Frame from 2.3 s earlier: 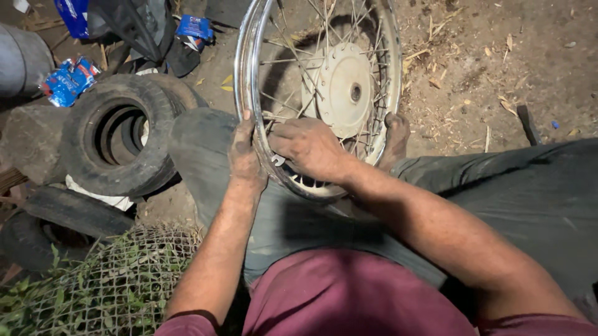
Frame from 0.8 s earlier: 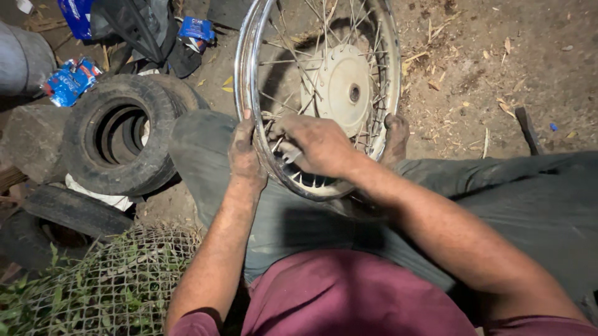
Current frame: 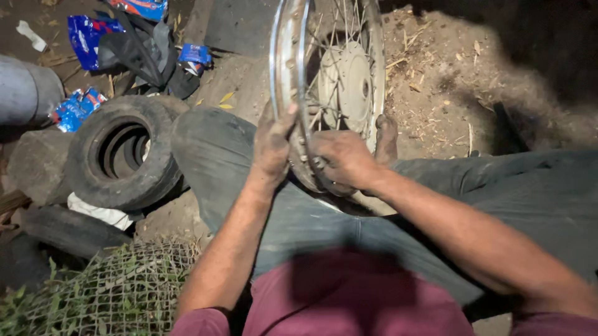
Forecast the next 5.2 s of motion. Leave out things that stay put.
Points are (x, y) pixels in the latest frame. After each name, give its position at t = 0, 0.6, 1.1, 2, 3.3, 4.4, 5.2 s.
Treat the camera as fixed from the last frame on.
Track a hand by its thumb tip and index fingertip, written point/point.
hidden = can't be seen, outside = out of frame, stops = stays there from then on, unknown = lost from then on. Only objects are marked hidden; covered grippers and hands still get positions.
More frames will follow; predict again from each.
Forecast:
chrome spoked motorcycle wheel: (336, 86) (318, 97) (318, 95) stops
small metal spoke wrench: (277, 140) (272, 136) (274, 133) (270, 137) (266, 134) (274, 132) (273, 150)
left hand: (291, 108)/(296, 98) (245, 111)/(253, 100) (239, 112)/(255, 111) (253, 144)/(248, 136) (251, 133)/(237, 116) (242, 128)/(229, 111) (242, 125)/(231, 109)
right hand: (318, 165)/(305, 151) (262, 147)/(257, 124) (263, 140)/(260, 119) (263, 146)/(260, 125) (260, 141)/(259, 126) (279, 142)/(266, 126) (283, 151)/(269, 143)

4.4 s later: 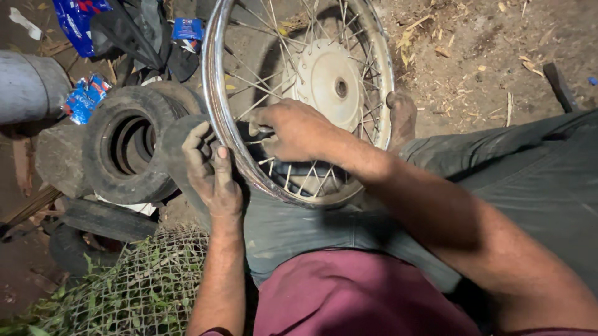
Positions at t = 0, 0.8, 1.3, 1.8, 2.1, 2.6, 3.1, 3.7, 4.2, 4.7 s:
chrome spoked motorcycle wheel: (310, 91) (309, 92) (310, 89) (306, 95) stops
small metal spoke wrench: (264, 136) (265, 157) stops
right hand: (271, 148)/(256, 130) (276, 158)/(260, 150) (263, 164)/(262, 150) (271, 160)/(262, 146) (270, 160)/(262, 146) (271, 161)/(260, 146) (272, 161)/(259, 148) (269, 164)/(260, 148) (266, 163)/(257, 144) (275, 167)/(259, 148)

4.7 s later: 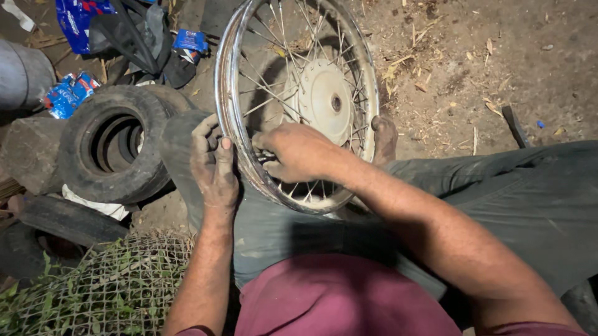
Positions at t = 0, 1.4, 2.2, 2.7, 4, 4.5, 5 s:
chrome spoked motorcycle wheel: (306, 101) (405, 93) (440, 91) (441, 97) stops
left hand: (226, 137)/(219, 116) (459, 91)/(461, 70) (547, 92)/(553, 80) (552, 136)/(587, 107) (542, 115)/(534, 125) (549, 117)/(544, 124) (542, 104)/(546, 118)
right hand: (272, 168)/(258, 148) (486, 101)/(498, 80) (555, 86)/(562, 76) (593, 76)/outside (594, 98)/(575, 114) (597, 96)/(569, 120) outside/(563, 119)

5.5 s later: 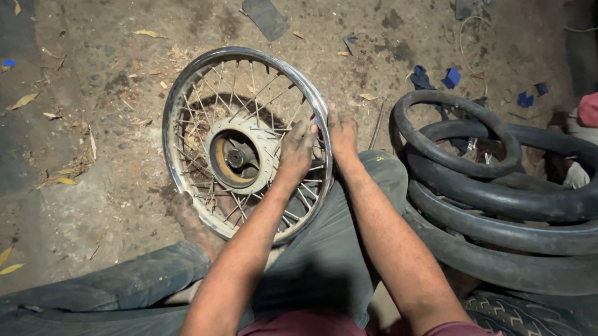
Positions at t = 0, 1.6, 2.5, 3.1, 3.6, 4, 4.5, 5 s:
chrome spoked motorcycle wheel: (245, 149) (221, 170) (91, 239) (88, 229) (85, 233) (85, 234) (89, 234) (91, 235)
small metal spoke wrench: hidden hidden hidden (53, 326) (35, 323) (40, 328) (74, 314) (66, 323)
left hand: (318, 126)/(319, 131) (269, 172)/(258, 143) outside/(8, 281) outside/(2, 293) outside outside outside/(6, 297) outside
right hand: (330, 103)/(324, 122) (291, 110)/(291, 118) (168, 251)/(161, 229) (69, 316)/(12, 322) (43, 325)/(12, 314) (34, 334)/(12, 322) (78, 328)/(56, 317) (74, 333)/(45, 320)

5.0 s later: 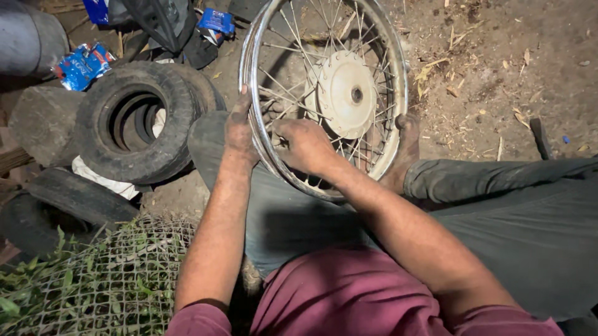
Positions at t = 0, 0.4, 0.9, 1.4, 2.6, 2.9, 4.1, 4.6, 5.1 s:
chrome spoked motorcycle wheel: (332, 95) (332, 95) (332, 94) (332, 93) (345, 98) (340, 111) (345, 104) (344, 100) (347, 98)
small metal spoke wrench: (280, 142) (282, 142) (281, 143) (280, 143) (323, 156) (321, 150) (311, 121) stops
left hand: (245, 90)/(263, 92) (244, 89)/(263, 90) (243, 89)/(264, 92) (244, 89)/(265, 93) (289, 90)/(296, 74) (298, 115)/(304, 94) (273, 102)/(298, 98) (269, 108)/(291, 97) (264, 107)/(298, 96)
right hand: (280, 151)/(273, 130) (278, 153)/(269, 131) (278, 152)/(268, 131) (277, 152)/(268, 131) (312, 161)/(308, 145) (314, 137)/(305, 111) (302, 132)/(294, 112) (302, 140)/(294, 118) (308, 139)/(304, 109)

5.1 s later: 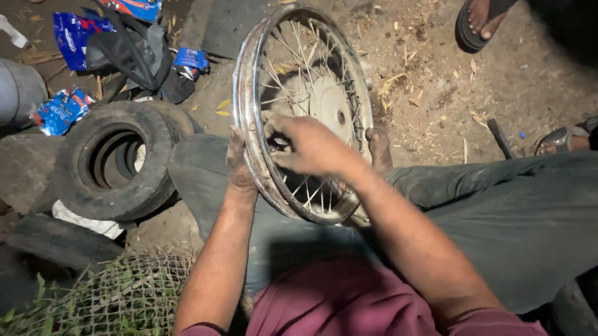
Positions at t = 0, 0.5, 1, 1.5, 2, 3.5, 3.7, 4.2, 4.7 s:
chrome spoked motorcycle wheel: (310, 116) (313, 115) (312, 116) (312, 116) (310, 117) (309, 142) (309, 137) (308, 141) (308, 129)
left hand: (233, 130)/(265, 118) (232, 127)/(264, 113) (235, 128)/(265, 116) (237, 128)/(264, 112) (245, 135)/(259, 125) (244, 134)/(229, 125) (249, 139)/(242, 130) (240, 139)/(236, 126) (244, 136)/(236, 119)
right hand: (278, 156)/(272, 129) (270, 154)/(267, 133) (270, 160)/(260, 138) (271, 154)/(265, 135) (282, 147)/(282, 129) (349, 171)/(356, 151) (346, 167)/(351, 141) (333, 164)/(341, 141) (340, 162)/(346, 147)

